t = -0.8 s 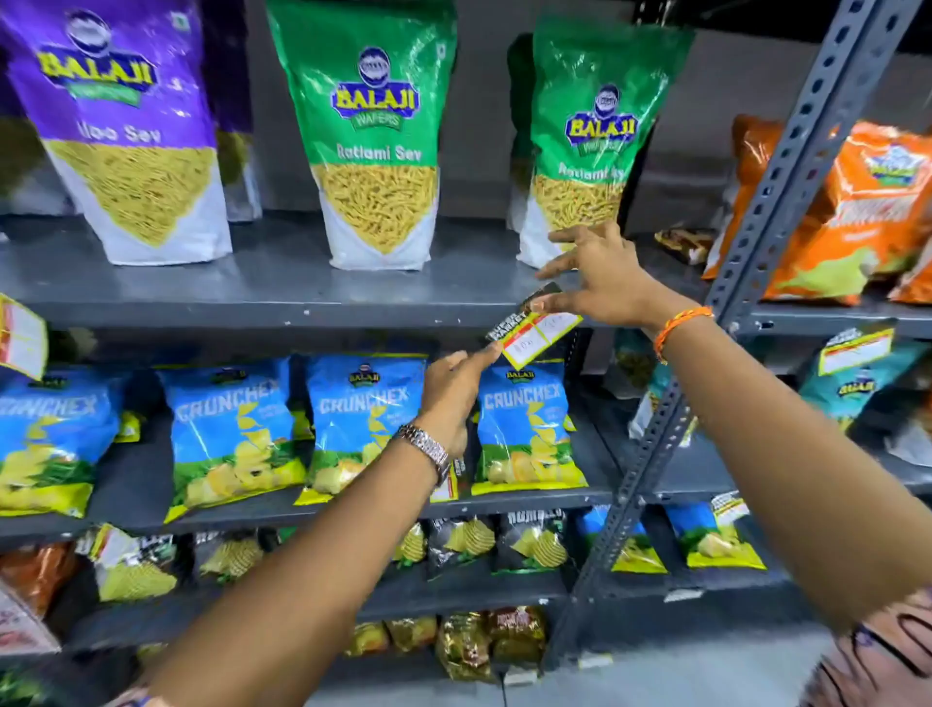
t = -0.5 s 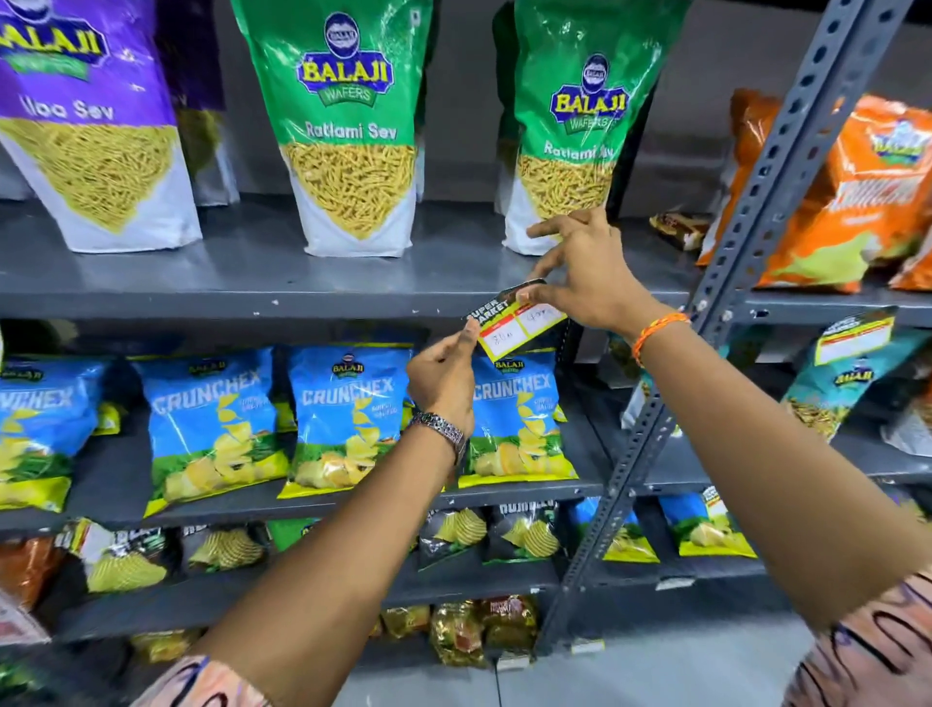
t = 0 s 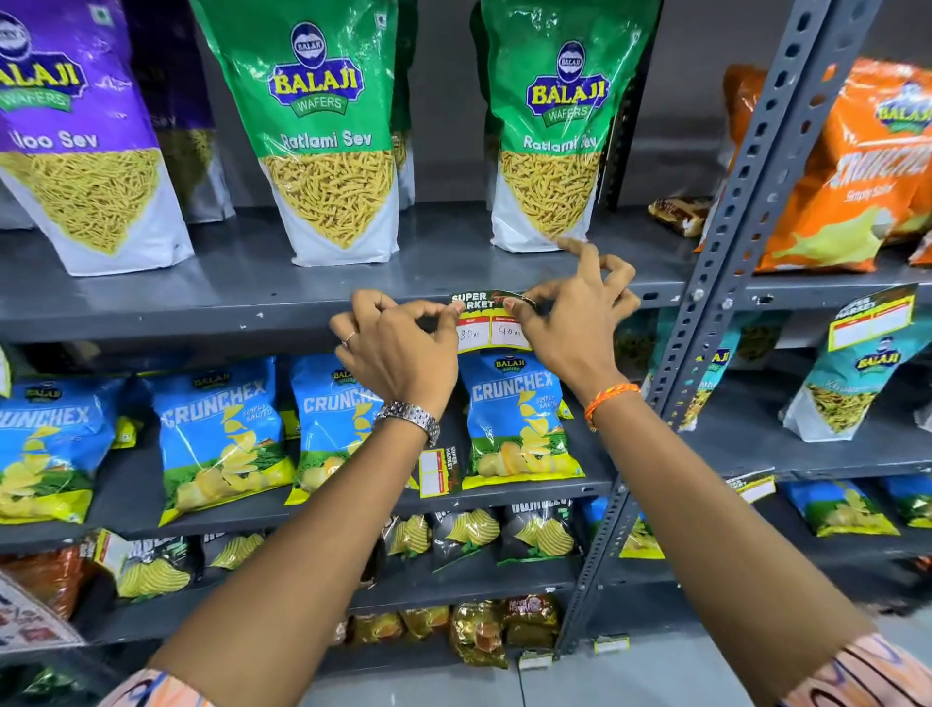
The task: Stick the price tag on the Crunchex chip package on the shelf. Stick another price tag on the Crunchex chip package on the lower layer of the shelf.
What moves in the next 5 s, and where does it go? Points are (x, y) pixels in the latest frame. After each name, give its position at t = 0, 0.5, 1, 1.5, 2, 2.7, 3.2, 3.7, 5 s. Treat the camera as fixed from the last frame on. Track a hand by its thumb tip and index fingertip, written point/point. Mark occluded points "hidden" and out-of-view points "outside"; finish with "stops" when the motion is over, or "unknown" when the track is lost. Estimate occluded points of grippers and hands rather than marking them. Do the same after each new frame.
small yellow supermarket price tag: (438, 471) (438, 471) (438, 471) (438, 471) (439, 475) (455, 499) (461, 535) (459, 519) hidden
left hand: (455, 299)/(436, 313) (443, 301)/(408, 297) (374, 349)/(374, 332) (406, 475)/(413, 460) (446, 442)/(446, 439) (452, 473)/(455, 459) (445, 524)/(439, 517) (437, 510)/(431, 505) (265, 514)/(268, 504)
right hand: (516, 306)/(524, 317) (532, 298)/(559, 297) (548, 303)/(555, 286) (458, 451)/(475, 456) (454, 481)/(472, 500) (479, 484)/(484, 480) (477, 522)/(487, 516) (479, 510)/(488, 505) (419, 482)/(406, 469)

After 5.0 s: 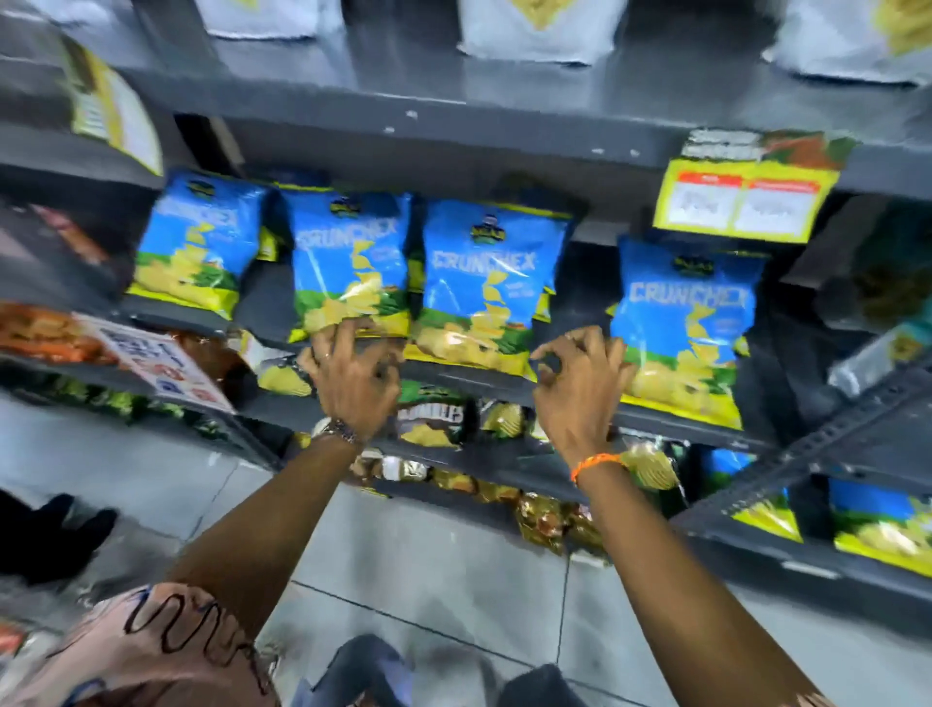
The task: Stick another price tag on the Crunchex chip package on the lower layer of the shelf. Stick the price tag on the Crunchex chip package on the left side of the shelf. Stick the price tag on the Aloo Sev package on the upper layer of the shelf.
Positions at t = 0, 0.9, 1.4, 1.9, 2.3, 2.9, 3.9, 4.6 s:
small yellow supermarket price tag: (255, 351) (246, 349) (217, 352) (215, 341) stops
yellow supermarket price tag marked 80/40: (114, 105) (114, 105) (114, 105) (114, 105) (114, 105) (114, 105) (88, 113) (76, 107)
left hand: (385, 362)/(389, 354) (244, 347)/(243, 351) (212, 337)/(206, 339) (219, 327)/(208, 325) (191, 334)/(190, 317) (138, 288)/(135, 256) (50, 54)/(43, 54) outside
right hand: (548, 380)/(538, 361) (236, 333)/(246, 328) (249, 349)/(258, 346) (254, 351)/(265, 347) (257, 345)/(275, 335) (87, 235)/(137, 241) (127, 93)/(144, 100) (92, 65)/(143, 57)

